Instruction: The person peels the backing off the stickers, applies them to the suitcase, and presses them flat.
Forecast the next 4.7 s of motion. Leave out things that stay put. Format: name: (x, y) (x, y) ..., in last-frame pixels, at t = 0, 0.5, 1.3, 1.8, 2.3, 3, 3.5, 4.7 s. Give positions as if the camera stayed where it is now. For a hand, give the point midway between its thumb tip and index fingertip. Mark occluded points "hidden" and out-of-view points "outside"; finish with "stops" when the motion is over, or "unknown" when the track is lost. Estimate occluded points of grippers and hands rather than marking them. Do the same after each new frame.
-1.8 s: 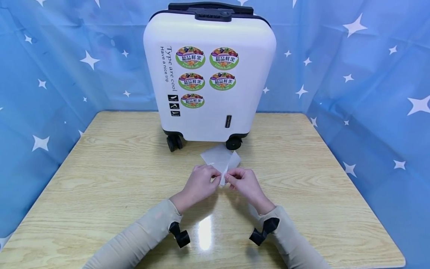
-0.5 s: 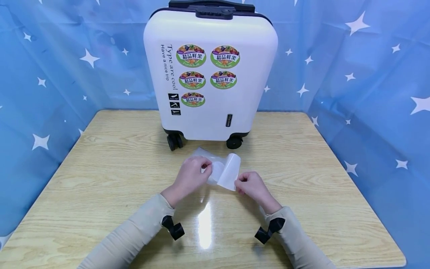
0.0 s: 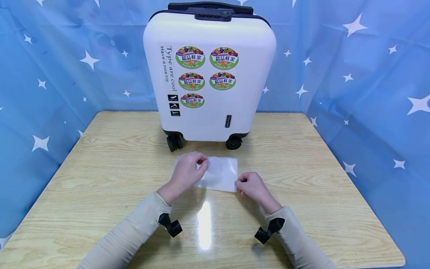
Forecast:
white sticker backing sheet: (211, 175) (202, 181) stops
oval fruit sticker: (213, 165) (215, 163) (219, 165) (219, 163) (219, 158) (219, 160) (217, 167) (220, 156)
left hand: (212, 161) (213, 160) (217, 161) (221, 164) (224, 167) (220, 166) (216, 161) (215, 156)
right hand: (243, 185) (239, 179) (229, 166) (229, 160) (229, 162) (232, 163) (232, 170) (235, 157)

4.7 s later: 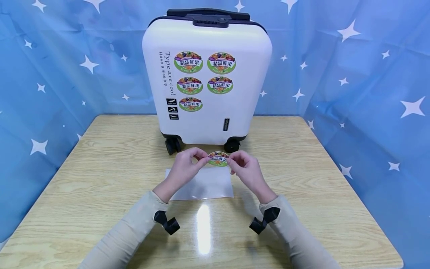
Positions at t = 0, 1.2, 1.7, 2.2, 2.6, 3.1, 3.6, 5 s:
oval fruit sticker: (218, 158) (221, 138) (219, 128) (217, 119) (218, 116) (218, 109) (219, 105) (219, 104)
left hand: (213, 158) (216, 138) (215, 129) (214, 117) (215, 114) (214, 107) (215, 104) (212, 108)
right hand: (233, 159) (235, 138) (233, 127) (232, 119) (233, 115) (232, 108) (233, 104) (235, 110)

